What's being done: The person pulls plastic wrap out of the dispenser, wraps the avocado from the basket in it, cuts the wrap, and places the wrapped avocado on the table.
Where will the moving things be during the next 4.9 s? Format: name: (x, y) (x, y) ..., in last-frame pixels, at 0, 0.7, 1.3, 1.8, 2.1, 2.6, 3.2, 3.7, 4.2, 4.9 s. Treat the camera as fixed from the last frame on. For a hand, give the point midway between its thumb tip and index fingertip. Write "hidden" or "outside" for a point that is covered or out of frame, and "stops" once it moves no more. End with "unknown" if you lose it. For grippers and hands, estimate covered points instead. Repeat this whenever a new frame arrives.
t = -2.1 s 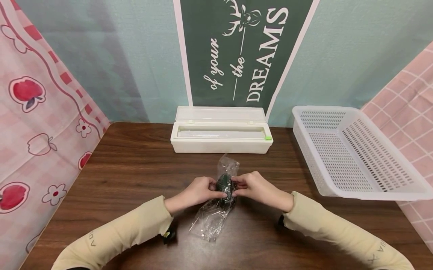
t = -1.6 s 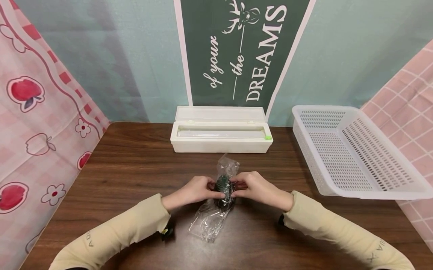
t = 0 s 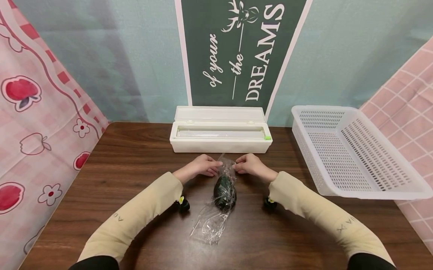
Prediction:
left hand: (225, 167) (224, 168) (222, 166) (221, 165) (221, 164) (220, 165) (221, 167) (221, 173) (220, 178) (219, 183)
right hand: (239, 166) (237, 166) (234, 162) (233, 162) (232, 162) (234, 164) (235, 169) (236, 176) (238, 181) (236, 185)

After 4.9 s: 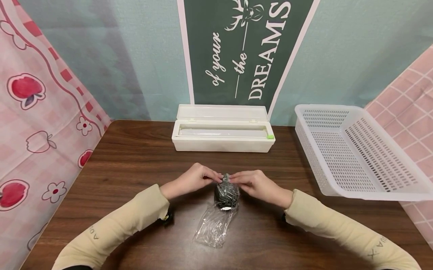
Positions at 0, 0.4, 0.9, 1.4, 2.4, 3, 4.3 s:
sheet of clear plastic wrap: (221, 211) (220, 211) (220, 211) (221, 213) (223, 214) (226, 213) (233, 204)
left hand: (222, 183) (223, 186) (225, 185) (227, 187) (224, 196) (225, 198) (226, 191)
right hand: (239, 185) (237, 187) (237, 188) (236, 190) (236, 187) (230, 197) (232, 197)

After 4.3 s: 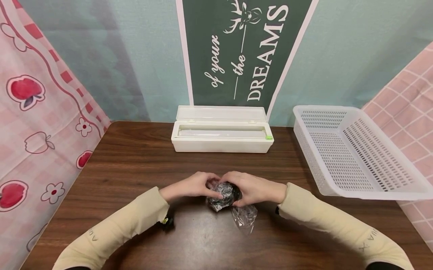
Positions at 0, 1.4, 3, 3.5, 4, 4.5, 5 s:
sheet of clear plastic wrap: (232, 204) (232, 203) (226, 196) (225, 194) stops
left hand: (226, 191) (220, 199) (225, 200) (225, 200) (224, 195) (221, 176) (224, 175)
right hand: (231, 196) (242, 195) unknown

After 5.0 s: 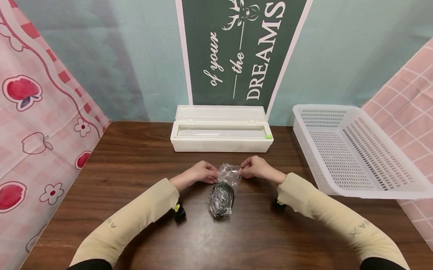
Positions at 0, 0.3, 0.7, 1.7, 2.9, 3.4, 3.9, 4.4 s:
dark green avocado: (222, 200) (222, 200) (222, 200) (222, 198) (221, 188) (220, 185) stops
sheet of clear plastic wrap: (225, 190) (224, 191) (223, 191) (223, 187) (221, 181) (219, 180) stops
left hand: (222, 175) (224, 174) (225, 174) (225, 165) (223, 159) (223, 162) (223, 171) (222, 174)
right hand: (245, 171) (241, 172) (239, 169) (236, 163) (234, 157) (232, 159) (230, 162) (230, 167)

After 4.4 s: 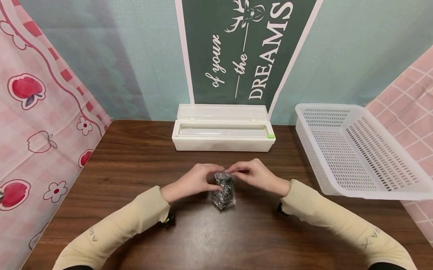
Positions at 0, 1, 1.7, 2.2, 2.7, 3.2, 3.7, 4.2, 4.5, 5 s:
dark green avocado: (223, 191) (224, 193) (224, 192) (224, 191) (224, 188) (225, 182) stops
sheet of clear plastic wrap: (223, 190) (224, 194) (224, 193) (223, 192) (224, 189) (225, 181) (225, 178) (225, 178) (227, 176) (227, 179)
left hand: (227, 181) (226, 182) (226, 181) (224, 191) (225, 186) (227, 179) (225, 172) (226, 172) (229, 178) (227, 182)
right hand: (235, 175) (233, 189) (233, 189) (233, 191) (233, 188) (234, 177) (232, 177) (234, 175) stops

